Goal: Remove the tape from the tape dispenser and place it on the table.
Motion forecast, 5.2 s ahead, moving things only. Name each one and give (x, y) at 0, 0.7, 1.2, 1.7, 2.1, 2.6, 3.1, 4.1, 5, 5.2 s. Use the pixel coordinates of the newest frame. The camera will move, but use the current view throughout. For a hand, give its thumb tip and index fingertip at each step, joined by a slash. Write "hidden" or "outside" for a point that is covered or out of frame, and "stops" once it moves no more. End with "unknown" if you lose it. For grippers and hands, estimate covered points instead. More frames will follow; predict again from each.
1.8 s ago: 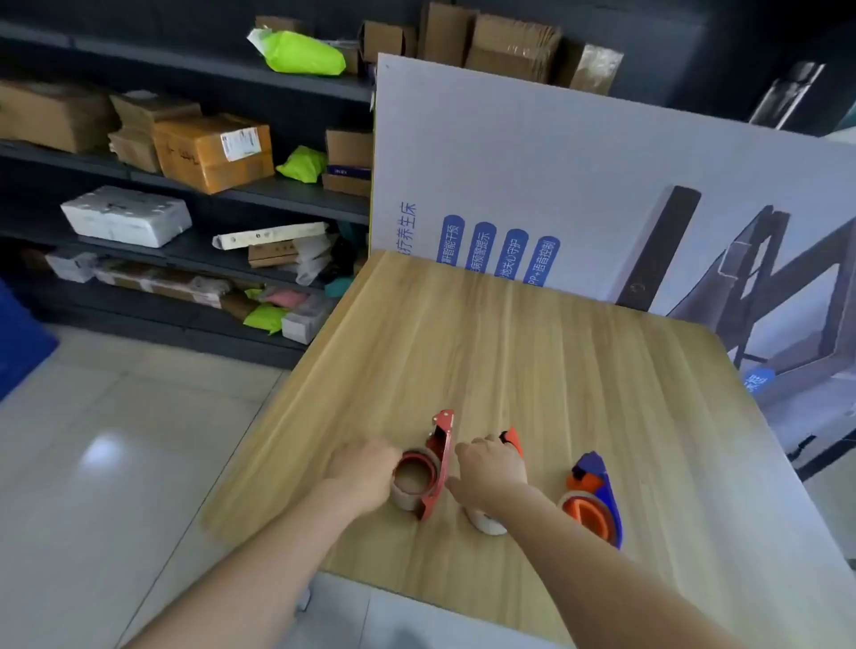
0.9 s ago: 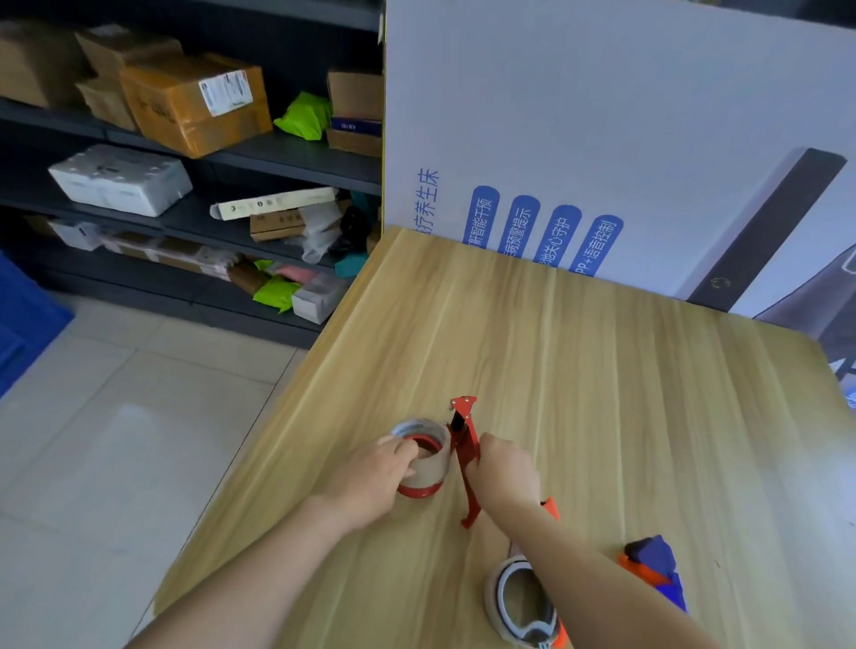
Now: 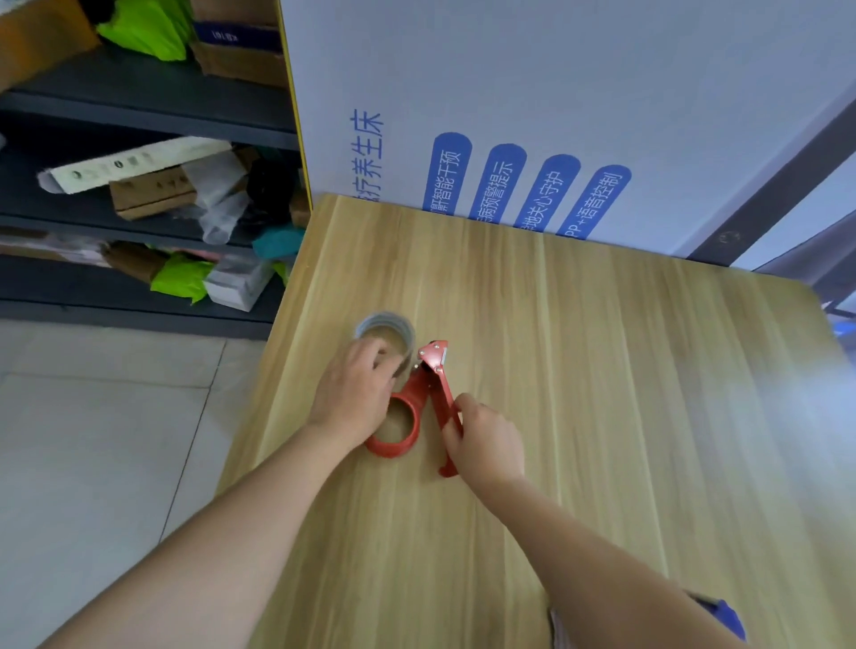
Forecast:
red tape dispenser: (423, 399) (429, 517) outside outside stops
orange and gray tape dispenser: (556, 629) (556, 629) (556, 629) outside (577, 643) (619, 541) (693, 519) (785, 555) (732, 463) (719, 452)
thin white tape roll: outside outside outside outside outside (611, 573) (681, 539) (705, 555) (640, 486) (625, 476)
left hand: (391, 382)/(393, 362) (384, 521)/(395, 531) outside outside/(507, 638) outside (618, 580)/(615, 579) (721, 577)/(747, 577) (781, 602)/(747, 595) (679, 541)/(689, 553) (669, 549)/(683, 550)
right hand: (453, 415)/(458, 421) (450, 521)/(457, 512) outside outside/(607, 639) outside (682, 608)/(645, 594) (778, 568)/(694, 531) (839, 618)/(729, 564) (766, 473)/(731, 452) (715, 454)/(698, 452)

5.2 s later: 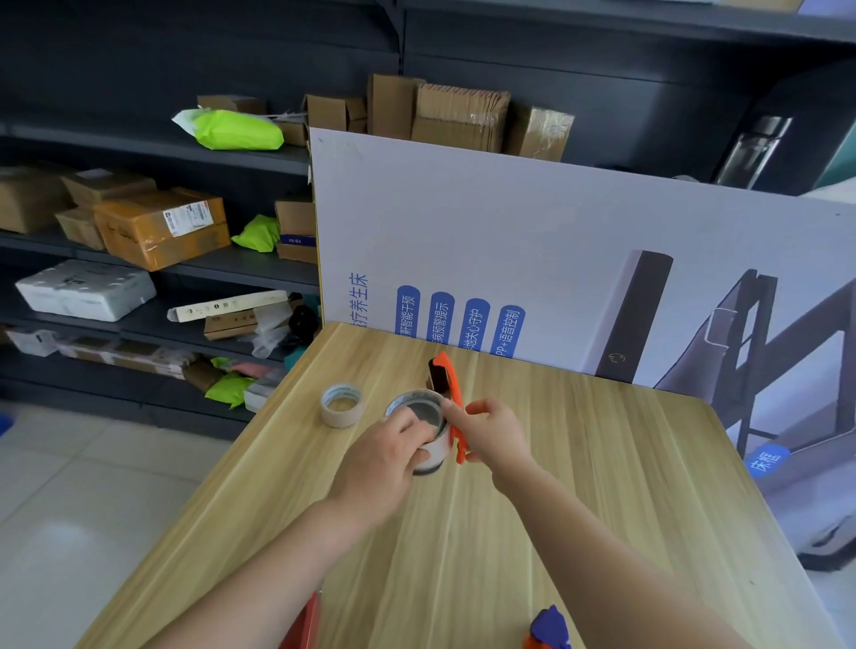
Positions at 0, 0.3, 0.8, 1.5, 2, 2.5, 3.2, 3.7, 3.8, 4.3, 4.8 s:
orange and gray tape dispenser: (447, 399) (449, 396) (447, 412) (453, 455) (453, 480) (431, 616) outside stops
blue and orange tape dispenser: (548, 629) (548, 629) (548, 629) (548, 629) (548, 629) (548, 629) outside outside outside (622, 568) (590, 502)
thin tape roll with red core: outside outside outside outside outside outside outside outside outside (575, 585) (520, 489)
left hand: (418, 449)/(424, 448) (405, 439)/(409, 441) (405, 424)/(400, 432) (424, 436)/(426, 440) (439, 477)/(443, 484) (414, 606)/(421, 603) outside outside outside (589, 598)/(574, 594) (520, 503)/(514, 505)
right hand: (441, 397)/(459, 416) (454, 407)/(456, 407) (452, 412)/(462, 406) (465, 458)/(471, 457) (463, 481)/(468, 480) (440, 622)/(442, 618) outside outside outside (592, 585)/(590, 587) (575, 518)/(584, 509)

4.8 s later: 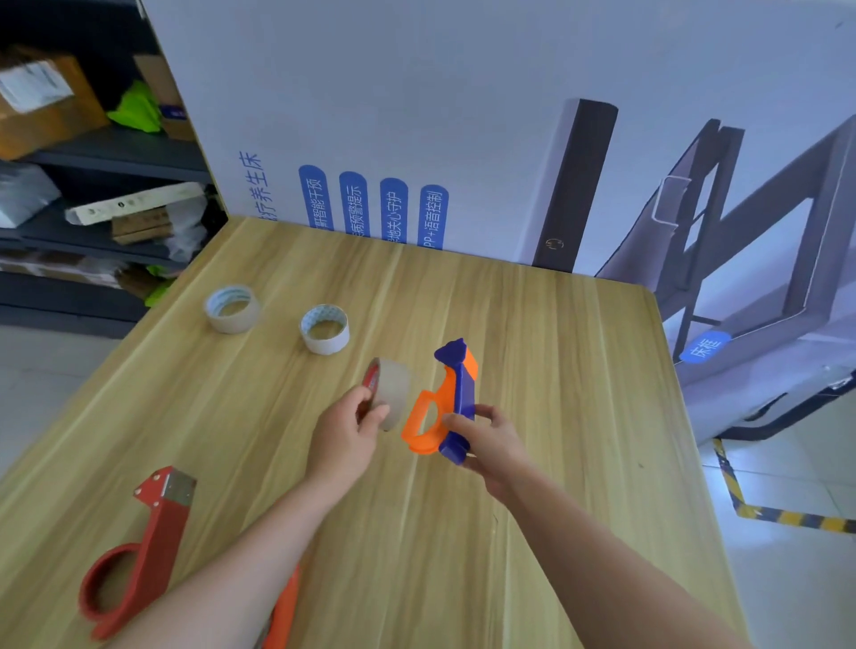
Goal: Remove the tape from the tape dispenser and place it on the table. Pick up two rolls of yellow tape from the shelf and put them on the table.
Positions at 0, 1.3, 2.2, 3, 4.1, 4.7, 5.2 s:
blue and orange tape dispenser: (445, 404) (424, 432) (419, 625) hidden hidden hidden hidden
thin tape roll with red core: (387, 392) (407, 341) (407, 341) (407, 341) hidden hidden hidden
left hand: (383, 406)/(375, 409) (407, 442)/(400, 460) (400, 631)/(386, 641) outside unknown
right hand: (441, 419)/(462, 409) (428, 444)/(442, 437) outside/(446, 610) outside outside outside outside

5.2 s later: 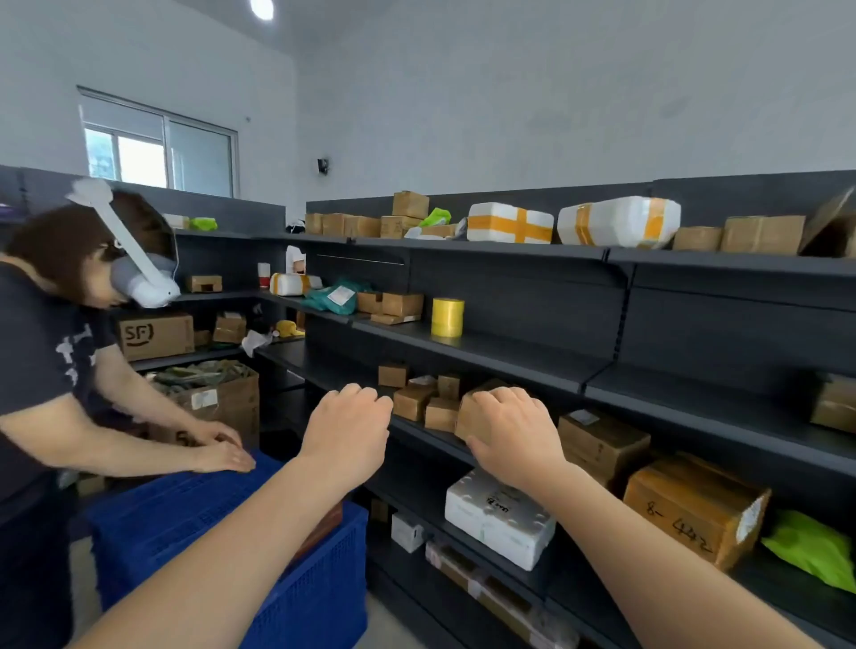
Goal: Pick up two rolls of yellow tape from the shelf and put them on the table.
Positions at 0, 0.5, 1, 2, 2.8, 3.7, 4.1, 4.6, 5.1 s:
yellow tape roll: (448, 306) (448, 306) (448, 306) (447, 306) (441, 304) (445, 300) (445, 319) (491, 356) (642, 462)
stack of yellow tape rolls: (447, 324) (447, 324) (447, 324) (446, 327) (445, 325) (446, 327) (446, 350) (486, 397) (625, 531)
left hand: (393, 421)/(390, 404) (405, 346)/(403, 332) (405, 323)/(404, 314) (436, 291)/(433, 307) (434, 311)/(439, 303) (436, 306)/(433, 298) (431, 328)/(432, 316) (468, 363)/(474, 349) (597, 464)/(611, 441)
right hand: (463, 433)/(469, 394) (448, 357)/(451, 336) (440, 331)/(446, 318) (454, 295)/(459, 310) (445, 297)/(457, 304) (458, 307)/(460, 301) (459, 332)/(460, 321) (501, 375)/(506, 361) (649, 491)/(672, 480)

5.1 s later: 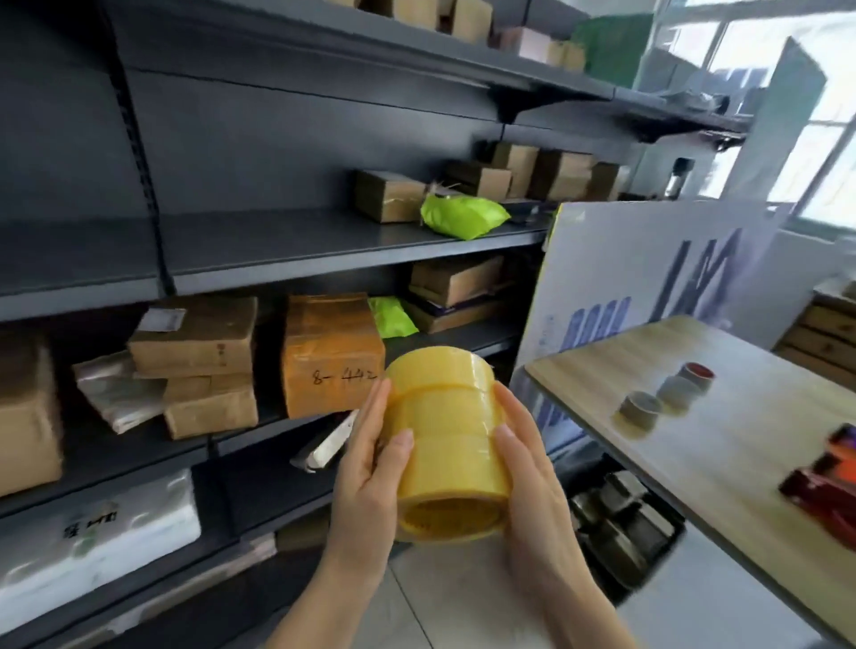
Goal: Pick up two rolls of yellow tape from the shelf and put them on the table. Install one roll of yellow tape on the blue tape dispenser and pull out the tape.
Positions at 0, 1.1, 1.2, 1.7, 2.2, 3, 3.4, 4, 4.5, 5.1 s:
yellow tape roll: (439, 372) outside outside outside outside outside outside outside outside outside
stack of yellow tape rolls: (447, 464) outside outside outside outside outside outside outside outside outside
left hand: (416, 429)/(394, 373) outside outside outside outside outside outside outside outside outside
right hand: (493, 410)/(493, 376) outside outside outside outside outside outside outside outside outside

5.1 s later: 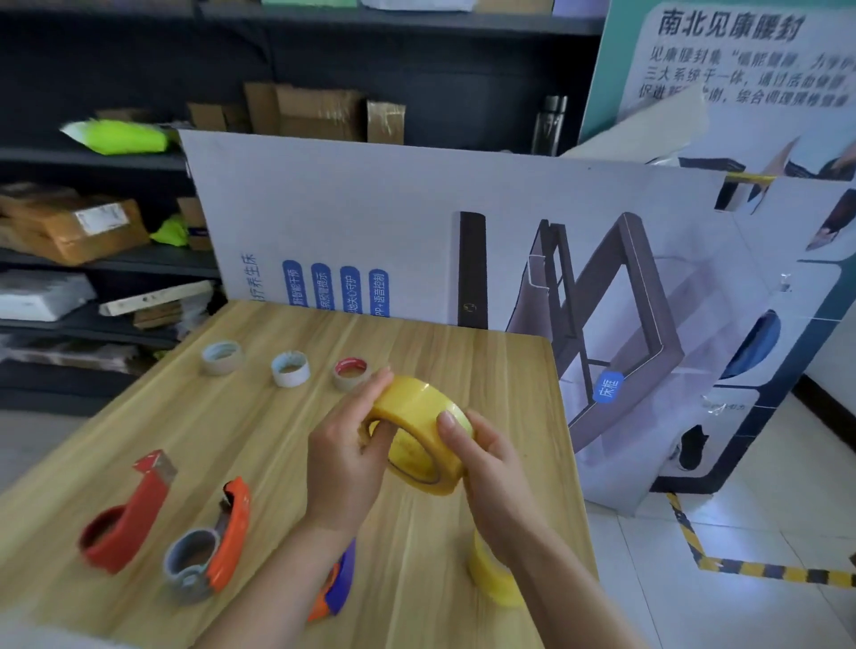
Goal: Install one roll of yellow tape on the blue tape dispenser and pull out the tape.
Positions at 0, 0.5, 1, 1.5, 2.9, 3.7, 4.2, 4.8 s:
yellow tape roll: (417, 434) (252, 411) (94, 372) (105, 353) (134, 306) (147, 309) (176, 346) (263, 476)
left hand: (390, 414)/(391, 369) (237, 378)/(253, 336) (105, 341)/(121, 321) (124, 318)/(116, 292) (150, 284)/(145, 250) (128, 274)/(129, 286) (138, 277)/(167, 299) (265, 446)/(272, 439)
right hand: (434, 415)/(425, 436) (248, 384)/(243, 394) (59, 371)/(69, 364) (79, 309)/(79, 321) (106, 296)/(89, 279) (142, 293)/(138, 292) (154, 340)/(175, 342) (270, 434)/(272, 453)

